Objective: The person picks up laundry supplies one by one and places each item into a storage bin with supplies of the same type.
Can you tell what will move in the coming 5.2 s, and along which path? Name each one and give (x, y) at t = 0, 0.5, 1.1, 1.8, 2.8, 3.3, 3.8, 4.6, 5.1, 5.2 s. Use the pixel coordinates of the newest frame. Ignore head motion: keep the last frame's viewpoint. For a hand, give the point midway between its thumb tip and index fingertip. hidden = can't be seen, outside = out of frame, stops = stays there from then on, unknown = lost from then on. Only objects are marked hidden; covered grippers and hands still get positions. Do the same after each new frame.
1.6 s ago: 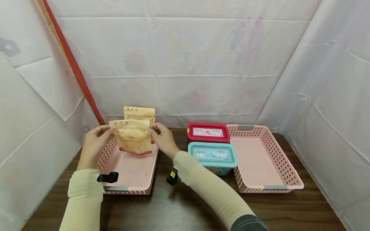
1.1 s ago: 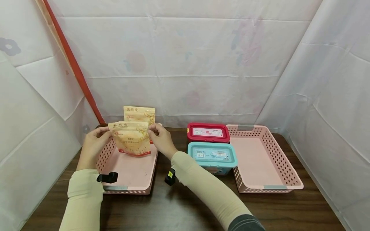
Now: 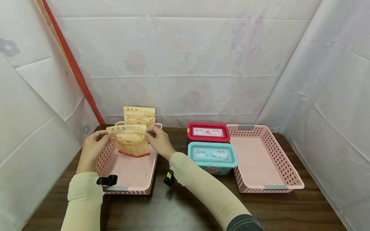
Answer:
left hand: (105, 133) (105, 133) (106, 132) (106, 129) (102, 121) (106, 122) (116, 123) (134, 129) (148, 136) (151, 137)
right hand: (140, 134) (138, 135) (137, 133) (137, 131) (141, 127) (143, 127) (149, 129) (162, 132) (169, 137) (171, 137)

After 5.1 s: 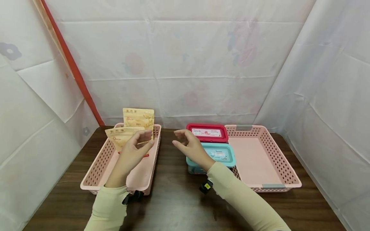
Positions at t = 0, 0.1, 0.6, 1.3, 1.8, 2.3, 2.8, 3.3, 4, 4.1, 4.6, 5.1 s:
left hand: (147, 136) (150, 138) (160, 142) (175, 147) (181, 148) (183, 147) (184, 148) stops
right hand: (168, 137) (170, 138) (180, 139) (198, 145) (205, 148) (221, 148) (229, 149) (228, 149) (226, 151) stops

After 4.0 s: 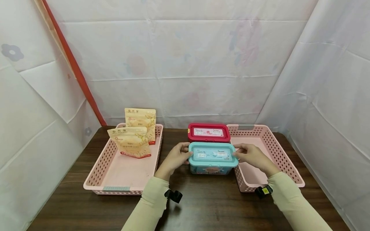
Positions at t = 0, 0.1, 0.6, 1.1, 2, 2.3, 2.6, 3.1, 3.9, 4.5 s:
light blue laundry pod tub: (213, 158) (213, 158) (213, 158) (212, 159) (202, 160) (200, 160) stops
left hand: (187, 148) (187, 148) (187, 148) (187, 149) (176, 152) (173, 152) stops
right hand: (228, 151) (228, 151) (227, 151) (227, 151) (217, 152) (215, 153) stops

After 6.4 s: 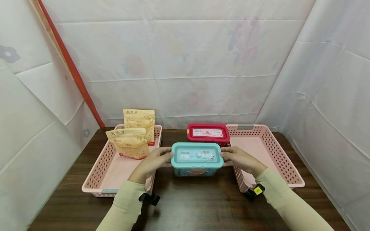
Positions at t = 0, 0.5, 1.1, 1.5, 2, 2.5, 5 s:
light blue laundry pod tub: (197, 159) (199, 155) (200, 149) (201, 145) (207, 144) (216, 142) (263, 136)
left hand: (169, 151) (169, 147) (168, 139) (168, 135) (173, 135) (184, 133) (235, 128)
right hand: (214, 153) (218, 148) (221, 140) (222, 136) (227, 135) (237, 134) unknown

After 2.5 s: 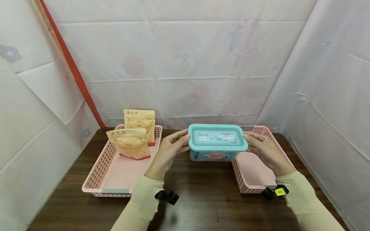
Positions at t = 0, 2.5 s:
light blue laundry pod tub: (217, 142) (263, 136)
left hand: (185, 133) (235, 129)

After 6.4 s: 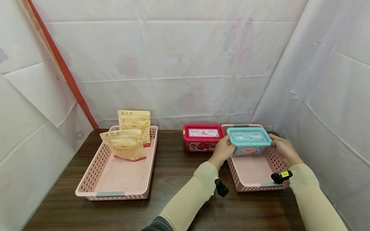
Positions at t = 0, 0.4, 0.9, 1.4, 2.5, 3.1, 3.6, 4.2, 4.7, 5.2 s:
left hand: (228, 138) (229, 139) (229, 139) (229, 139) (230, 137) (220, 133) (206, 128) (193, 124) (184, 123) (180, 124)

